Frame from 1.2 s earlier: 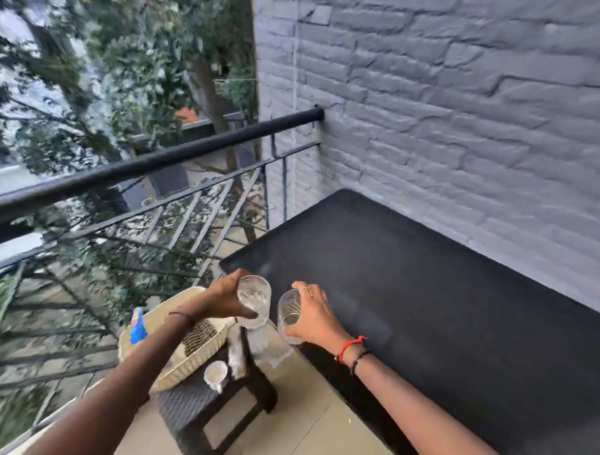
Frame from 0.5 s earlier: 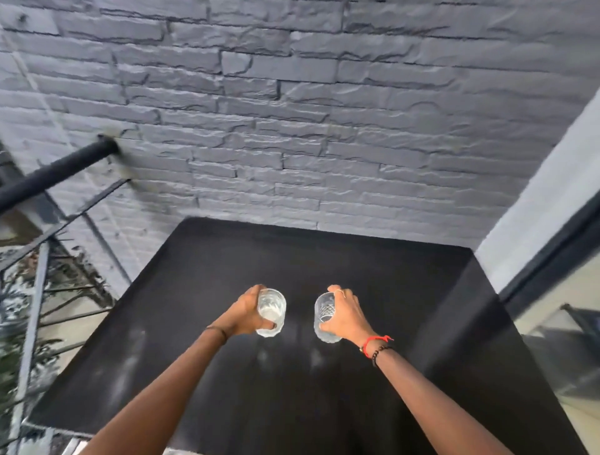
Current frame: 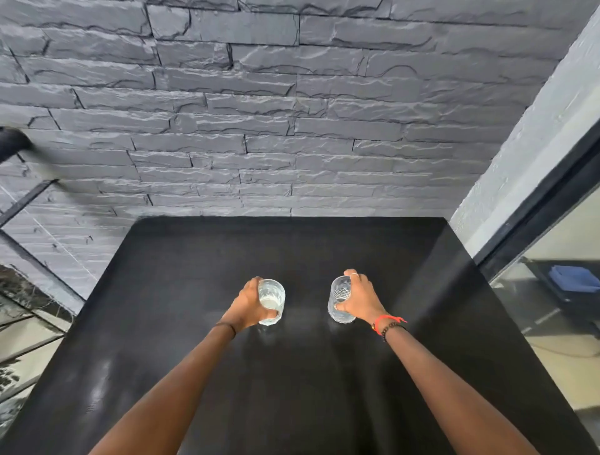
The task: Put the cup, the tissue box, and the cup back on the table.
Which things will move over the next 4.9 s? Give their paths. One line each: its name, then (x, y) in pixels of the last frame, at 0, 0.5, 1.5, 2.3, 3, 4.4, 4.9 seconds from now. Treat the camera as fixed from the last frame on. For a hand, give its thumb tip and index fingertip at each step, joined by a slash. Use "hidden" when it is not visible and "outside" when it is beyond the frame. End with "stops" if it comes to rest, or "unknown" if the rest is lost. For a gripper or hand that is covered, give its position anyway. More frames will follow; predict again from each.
small white cup: outside outside outside outside outside (196, 438) (304, 374)
wooden tissue box with white tissues: outside outside outside outside outside (257, 396) (367, 362)
left hand: (278, 314)/(263, 282) (280, 310)/(256, 276) outside outside outside (225, 444)/(167, 411) (322, 389)/(282, 348)
right hand: (336, 308)/(346, 275) (331, 312)/(347, 268) outside/(156, 430) outside outside (239, 402)/(257, 397) (369, 365)/(378, 364)

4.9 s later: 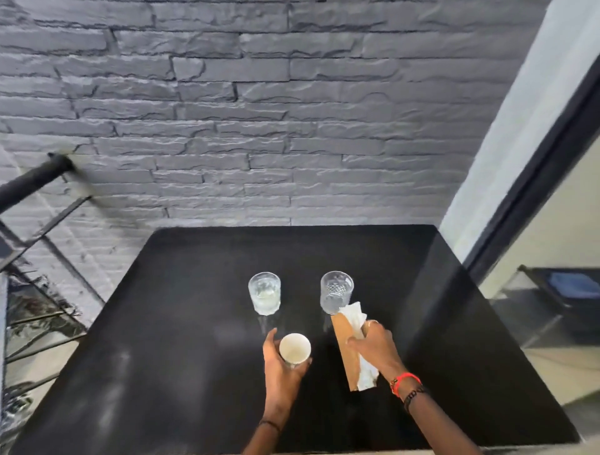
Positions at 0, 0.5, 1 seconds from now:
small white cup: (294, 350) (310, 341) (311, 342)
wooden tissue box with white tissues: (354, 347) (405, 309) (424, 291)
left hand: (311, 363)/(277, 329) (326, 351)/(293, 325) (313, 349)/(278, 328)
right hand: (351, 341)/(358, 340) (402, 304)/(414, 305) (420, 284)/(429, 282)

